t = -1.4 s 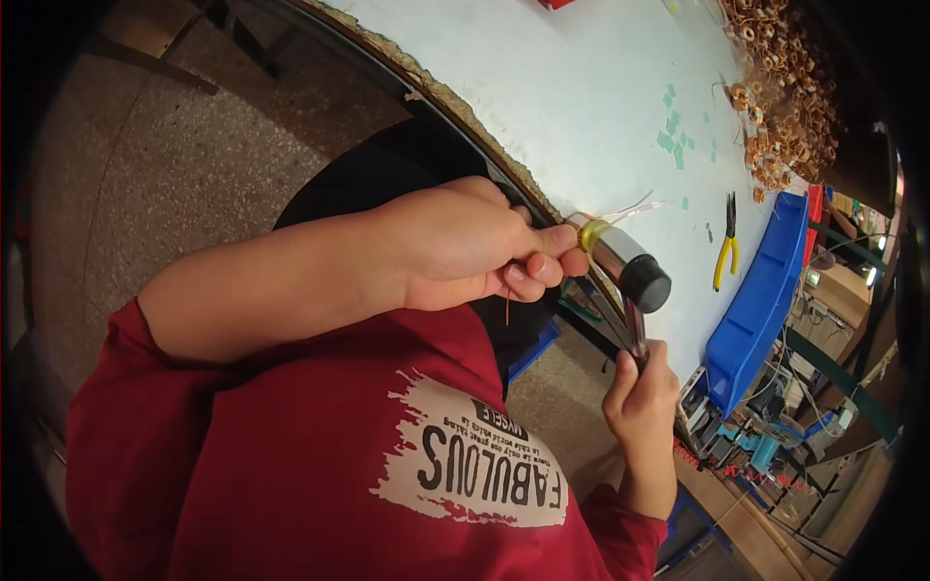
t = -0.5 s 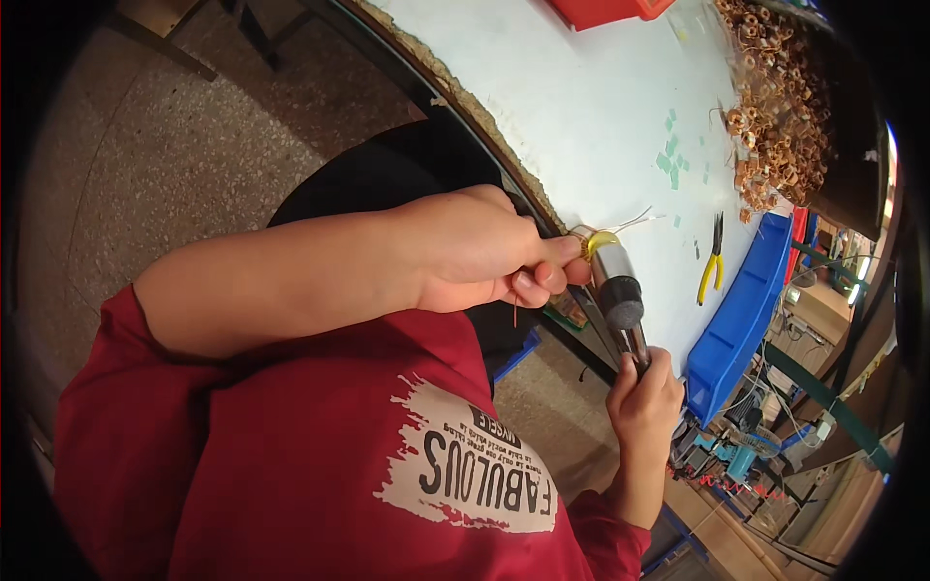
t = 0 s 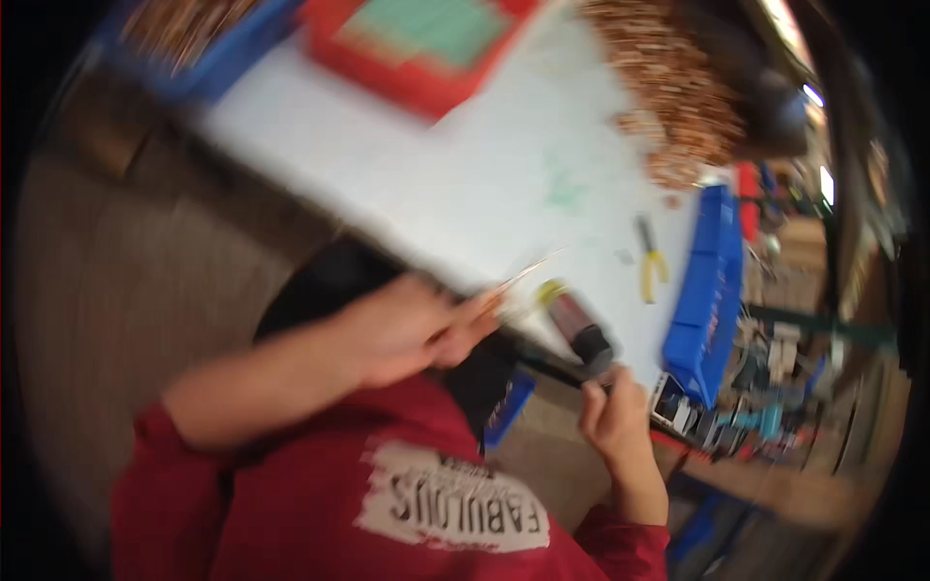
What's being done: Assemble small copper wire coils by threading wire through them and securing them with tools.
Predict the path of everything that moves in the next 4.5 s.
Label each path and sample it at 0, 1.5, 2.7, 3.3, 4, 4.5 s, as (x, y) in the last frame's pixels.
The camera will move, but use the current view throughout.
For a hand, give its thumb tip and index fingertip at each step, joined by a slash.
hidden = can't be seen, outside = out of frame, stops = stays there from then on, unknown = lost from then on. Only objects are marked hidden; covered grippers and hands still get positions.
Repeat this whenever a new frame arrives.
mallet with black handle: (599, 363) (639, 324) stops
copper wire coil: (491, 298) (546, 319) (788, 420) hidden hidden hidden
left hand: (472, 307)/(484, 312) (524, 332)/(511, 320) (504, 239)/(505, 214) (500, 252)/(503, 230) stops
right hand: (577, 383)/(593, 372) (548, 337)/(555, 303) (785, 432)/(795, 405) (796, 343)/(796, 341) (615, 113)/(618, 99) (717, 110)/(721, 121)

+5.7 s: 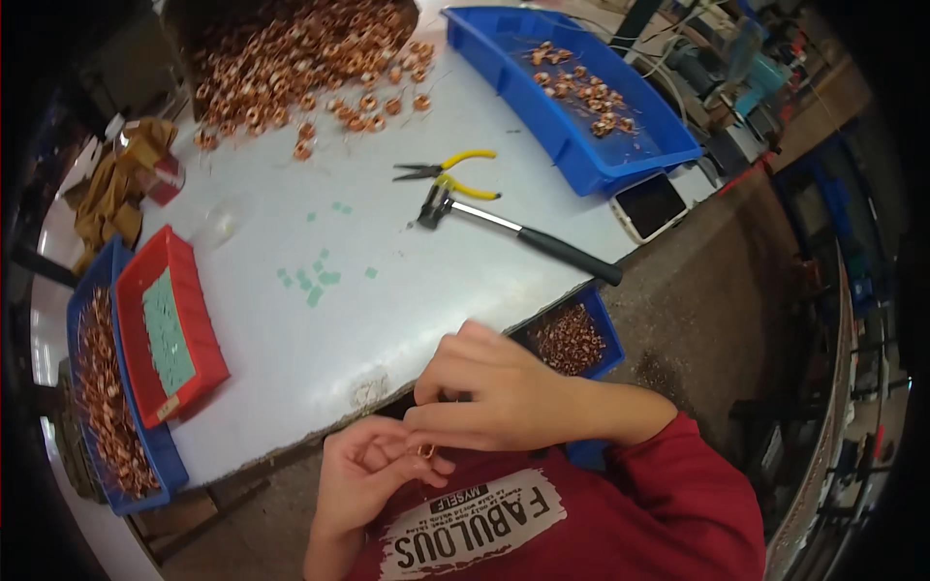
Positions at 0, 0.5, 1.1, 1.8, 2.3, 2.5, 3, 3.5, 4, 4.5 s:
copper wire coil: (426, 449) (436, 438) (429, 438) (401, 421) (376, 401) (372, 403) (386, 420) (390, 418) (434, 434) (394, 427)
left hand: (418, 456)/(411, 427) (448, 457)/(446, 422) (416, 438)/(431, 415) (391, 435)/(400, 395) (367, 415)/(356, 383) (357, 416)/(349, 382) (362, 431)/(362, 391) (410, 428)/(372, 387) (453, 443)/(410, 417) (415, 434)/(364, 420)
right hand: (428, 433)/(416, 414) (442, 441)/(443, 415) (473, 480)/(485, 439) (418, 391)/(400, 343) (406, 464)/(407, 435) (409, 467)/(410, 452) (444, 482)/(443, 464) (435, 410)/(426, 413) (407, 364)/(425, 368) (408, 365)/(395, 350)

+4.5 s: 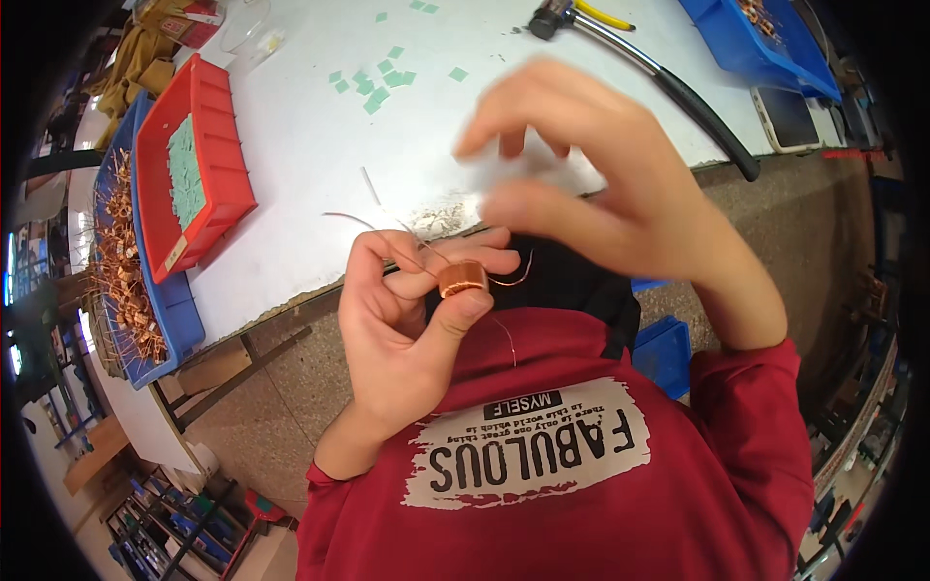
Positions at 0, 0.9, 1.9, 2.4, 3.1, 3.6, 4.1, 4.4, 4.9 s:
copper wire coil: (462, 279) (412, 265) (481, 260) (478, 295) (446, 266) (446, 250) (475, 259) stops
small green spacer piece: (458, 74) (458, 74) (458, 74) (458, 74) hidden hidden (487, 279) (486, 285) (480, 278)
left hand: (490, 295)/(421, 264) (398, 278)/(387, 249) (491, 276)/(503, 257) (472, 294)/(493, 288) (450, 266)/(480, 264) (447, 274)/(476, 237) (468, 288)/(497, 248) (470, 298)/(498, 251) (469, 302)/(483, 247)
right hand: (503, 190)/(488, 163) (487, 314)/(474, 315) (483, 206)/(481, 234) outside/(567, 9) (475, 63)/(478, 58) (526, 184)/(507, 169) (510, 304)/(498, 284) (508, 310)/(493, 287) (502, 306)/(486, 281)

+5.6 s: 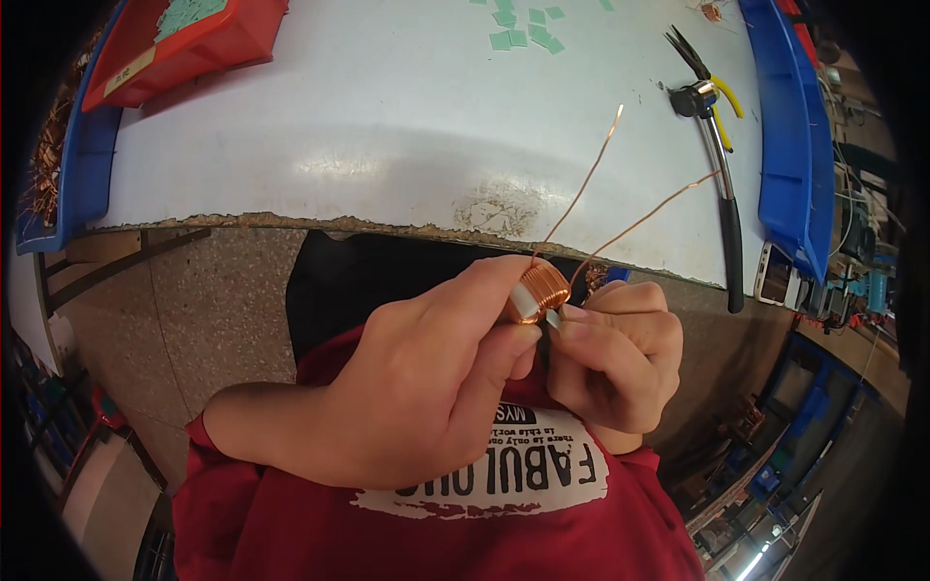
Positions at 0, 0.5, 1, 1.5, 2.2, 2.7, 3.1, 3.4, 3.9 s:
mallet with black handle: (725, 189) (725, 189) (725, 189) (731, 188) (685, 260) (793, 324) (738, 257) (676, 258) (713, 249)
copper wire coil: (538, 290) (529, 278) (527, 241) (504, 246) (512, 216) (519, 216) (510, 216) (508, 220) (516, 210)
small green spacer piece: (552, 318) (538, 297) (528, 249) (510, 247) (520, 216) (527, 217) hidden hidden hidden
left hand: (505, 331)/(550, 273) (500, 315)/(544, 256) (513, 282)/(543, 251) (483, 262)/(514, 265) (495, 239)/(515, 236) (503, 236)/(526, 247) (502, 226)/(522, 250) (502, 230)/(523, 252) (508, 226)/(528, 232)
right hand: (534, 342)/(550, 318) (533, 316)/(543, 300) (546, 272)/(567, 229) (742, 230)/(752, 214) (686, 322)/(687, 325) (730, 330)/(709, 332) (703, 313)/(699, 309) (678, 296)/(688, 290) (706, 287)/(711, 280)

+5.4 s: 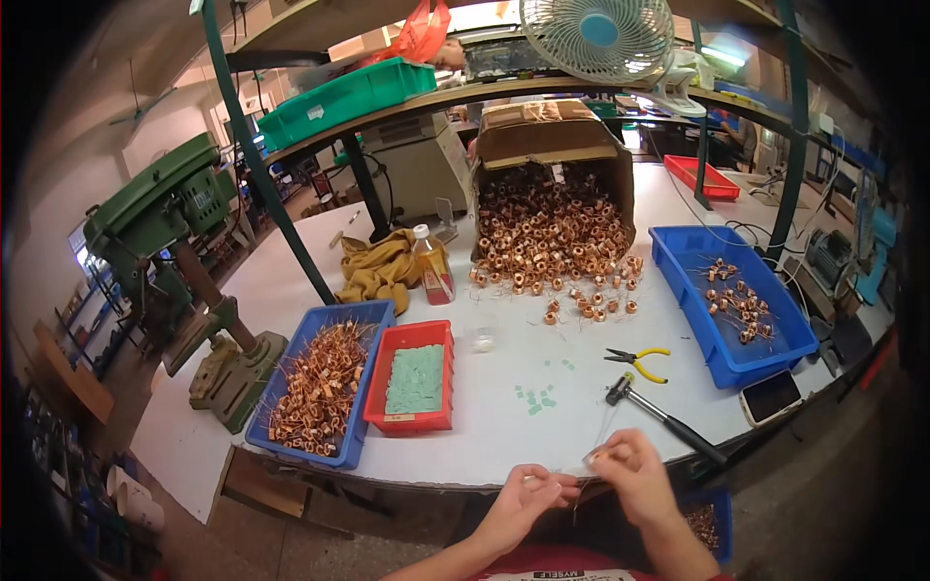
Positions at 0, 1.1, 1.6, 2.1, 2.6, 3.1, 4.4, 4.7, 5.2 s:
left hand: (553, 487)/(549, 481) (514, 525)/(515, 522) (518, 544)/(520, 543) (554, 568)/(554, 562) outside/(556, 580) (553, 557)/(563, 556) (530, 489)/(527, 469) (554, 454)/(554, 432) (518, 429)/(531, 412)
right hand: (600, 463)/(607, 444) (682, 370)/(683, 367) (609, 461)/(611, 454) (607, 466)/(607, 459) (607, 471)/(606, 465) (605, 482)/(607, 478) (630, 469)/(626, 465) (624, 471)/(621, 466) (621, 467)/(619, 461)

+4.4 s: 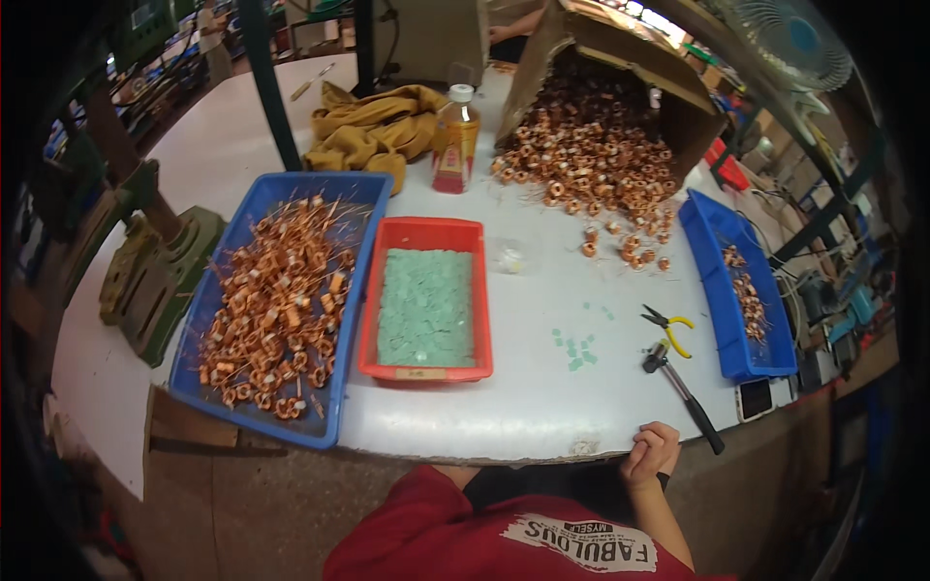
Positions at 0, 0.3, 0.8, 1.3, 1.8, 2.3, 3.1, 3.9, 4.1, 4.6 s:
mustard yellow cloth: (372, 128) (372, 128) (372, 128) (372, 128) (372, 128) (372, 128) (370, 136) (763, 212) (697, 536) (663, 546)
left hand: (515, 436)/(510, 411) (552, 404)/(550, 376) (524, 374)/(535, 352) (498, 361)/(522, 340) (492, 380)/(516, 373) (440, 450)/(443, 427) (350, 128)/(371, 104) (645, 305)/(733, 259) (696, 532)/(721, 514) (654, 552)/(675, 532)
right hand: (639, 439)/(638, 436) (633, 441)/(633, 436) (631, 436)/(633, 431) (626, 434)/(629, 429) (625, 441)/(630, 434) (618, 447)/(624, 437) (612, 454)/(617, 448) (658, 481)/(700, 450) (675, 514)/(732, 476) (645, 549)/(650, 535)

